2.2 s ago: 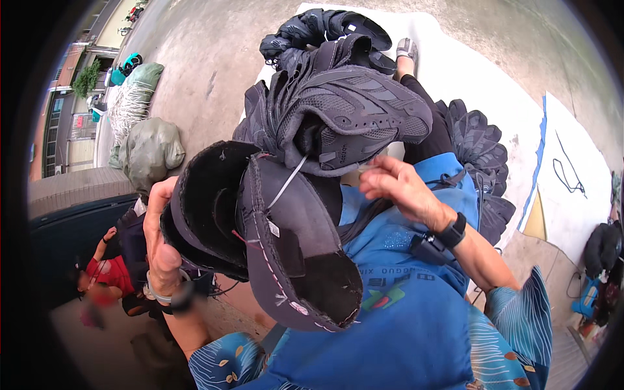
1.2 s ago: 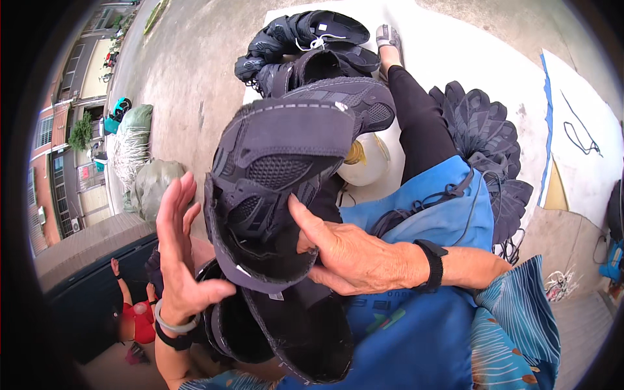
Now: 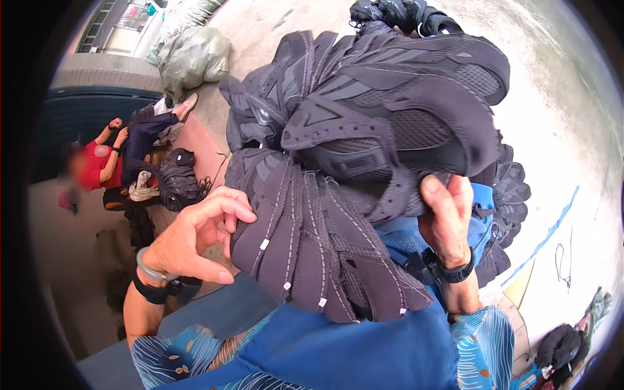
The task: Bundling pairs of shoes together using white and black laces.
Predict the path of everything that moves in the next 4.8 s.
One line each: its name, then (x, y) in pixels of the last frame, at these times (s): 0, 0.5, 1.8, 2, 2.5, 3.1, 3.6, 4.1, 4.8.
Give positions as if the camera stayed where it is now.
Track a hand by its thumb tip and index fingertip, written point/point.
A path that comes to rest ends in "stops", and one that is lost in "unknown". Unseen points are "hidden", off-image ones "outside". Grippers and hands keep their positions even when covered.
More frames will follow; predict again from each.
bundle of dark gray shoe uppers: (346, 171) (356, 117) (359, 111) (379, 100) (383, 92) (365, 105) (382, 89) (382, 99) (369, 113)
white lace: hidden hidden (336, 106) hidden hidden hidden hidden (372, 77) (351, 93)
left hand: (233, 286)/(251, 220) (289, 33)/(306, 30) (270, 137)/(302, 114) (291, 80)/(313, 81) (303, 66)/(345, 53) outside (402, 55)/(401, 72) (291, 122)/(327, 104) (296, 119)/(324, 112)
right hand: (422, 183)/(428, 135) (332, 179)/(373, 107) (416, 99)/(403, 91) (400, 100)/(398, 75) (341, 198)/(344, 177) (347, 201)/(347, 179) (354, 189)/(346, 163) (497, 161)/(483, 126) (350, 102)/(343, 99)

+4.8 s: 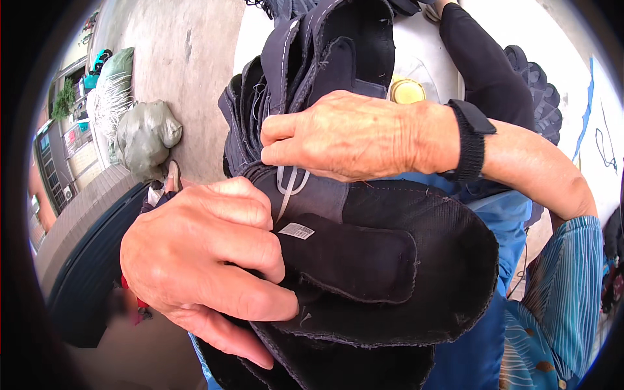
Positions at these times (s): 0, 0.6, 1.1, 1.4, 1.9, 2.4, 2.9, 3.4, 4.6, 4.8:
bundle of dark gray shoe uppers: (336, 200) (347, 144) (325, 42) (277, 6) (319, 82) (286, 91) (290, 94) (285, 94) (308, 88) (301, 93)
white lace: (291, 185) (323, 120) (291, 39) outside (334, 59) (294, 71) (302, 71) (295, 75) hidden hidden
left hand: (265, 361)/(278, 314) (299, 283)/(275, 219) (158, 206)/(140, 120) unknown
right hand: (301, 166)/(291, 163) (339, 170)/(339, 159) (308, 153)/(288, 109) (290, 89)/(275, 49) (350, 99)/(349, 84) (284, 95)/(301, 98) (330, 107)/(324, 102) (318, 128)/(323, 105) (368, 12)/(374, 8) (346, 33)/(349, 15)

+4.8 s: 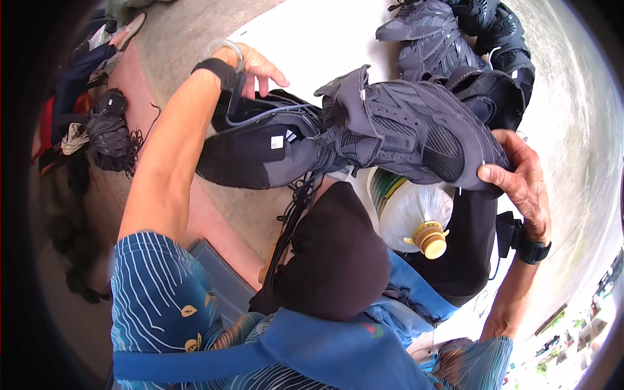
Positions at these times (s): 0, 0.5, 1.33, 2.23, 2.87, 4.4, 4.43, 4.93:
bundle of dark gray shoe uppers: (371, 132) (355, 147) (383, 135) (399, 142) (400, 136) (414, 137) (413, 133) (400, 130)
white lace: hidden hidden (378, 136) (384, 159) hidden (399, 156) (396, 155) hidden
left hand: (289, 84)/(260, 89) (296, 114)/(257, 126) (347, 41)/(318, 79) outside (289, 12)/(289, 28) (280, 38)/(286, 55) (289, 50)/(293, 67) (340, 74)/(330, 91)
right hand: (479, 177)/(483, 151) (379, 151)/(397, 121) (519, 113)/(518, 107) (511, 173)/(511, 164) (530, 155)/(523, 154) (545, 164)/(542, 147) (548, 155)/(543, 141) (427, 139)/(448, 125)

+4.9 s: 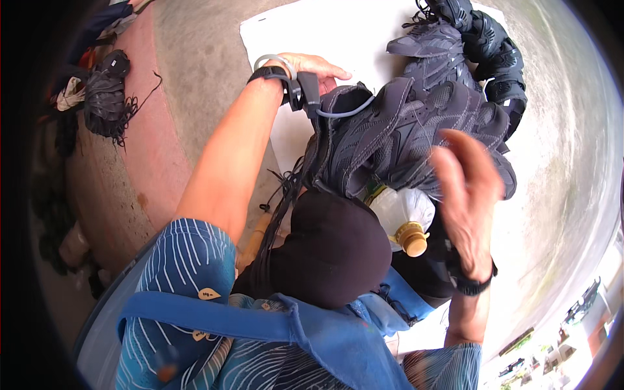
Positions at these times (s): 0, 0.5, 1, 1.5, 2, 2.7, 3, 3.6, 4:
bundle of dark gray shoe uppers: (400, 141) (426, 144) (406, 138) (401, 131) (398, 118) (428, 130) (415, 109) (431, 101) (415, 89)
white lace: hidden hidden hidden (368, 142) (401, 147) (441, 155) (456, 158) (439, 127) (412, 99)
left hand: (356, 80)/(342, 93) (417, 13)/(407, 22) (147, 9)/(156, 15) (319, 99)/(322, 106) (320, 115)/(312, 102) (412, 123)/(425, 79) (361, 71)/(354, 45) (420, 114)/(433, 108) (390, 75)/(394, 67)
right hand: (432, 152)/(449, 143) (381, 160)/(392, 176) (452, 167)/(450, 177) (472, 155)/(468, 162) (494, 152)/(479, 143) (495, 188)/(487, 185) (500, 123)/(498, 113) (452, 114)/(450, 99) (425, 129)/(426, 126)

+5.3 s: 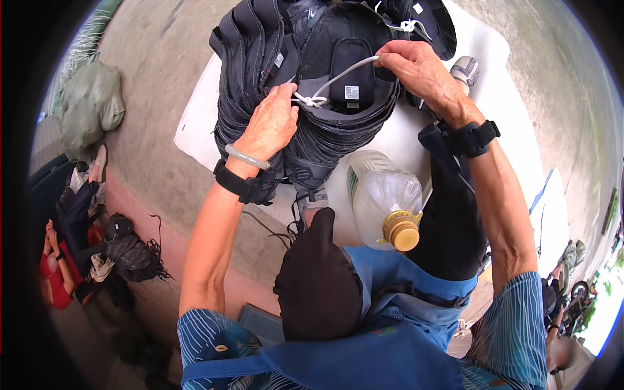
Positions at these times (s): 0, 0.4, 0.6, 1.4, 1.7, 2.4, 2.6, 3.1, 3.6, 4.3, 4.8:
white lace: (312, 99) (313, 99) (314, 101) (332, 113) (335, 111) (340, 107) (343, 95) (340, 108) (316, 111) (323, 115) (320, 117)
left hand: (295, 102)/(292, 95) (294, 96)/(292, 93) (294, 101)/(294, 99) (316, 113)/(316, 109) (316, 129)/(318, 116) (327, 114)/(327, 101) (328, 114)/(325, 105) (321, 116)/(317, 111) (308, 120)/(306, 115) stops
right hand: (384, 60)/(376, 59) (328, 104)/(321, 94) (325, 108)/(322, 102) (353, 115)/(355, 112) (360, 113)/(356, 110) (358, 76)/(348, 95) (360, 47)/(340, 87) (448, 29)/(411, 40) (327, 126)/(327, 117) (326, 126)/(321, 118) (323, 130)/(324, 123)

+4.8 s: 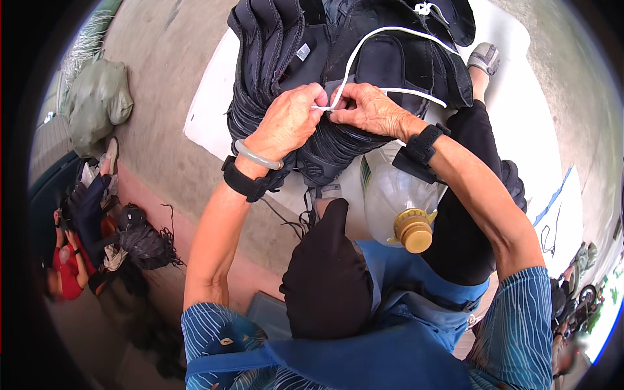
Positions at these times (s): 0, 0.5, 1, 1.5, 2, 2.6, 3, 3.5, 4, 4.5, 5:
white lace: (329, 107) (332, 102) (334, 109) (338, 105) (346, 101) (340, 95) (335, 87) (334, 96) (325, 94) (333, 94) (341, 88)
left hand: (317, 110)/(317, 103) (323, 106)/(320, 99) (313, 101)/(317, 99) (331, 112)/(328, 108) (327, 99)/(326, 98) (334, 98)/(328, 105) (330, 94)/(332, 101) (329, 93)/(334, 94) (319, 93)/(322, 97) (328, 94)/(330, 97) (321, 82)/(327, 83)
right hand: (332, 121)/(334, 113) (334, 108)/(336, 107) (344, 119)/(348, 111) (345, 116)/(352, 120) (470, 23)/(463, 66) (401, 49)/(407, 36) (343, 102)/(343, 90) (342, 98)/(342, 109) (333, 102)/(333, 115) (343, 95)/(336, 107) (356, 70)/(345, 90)

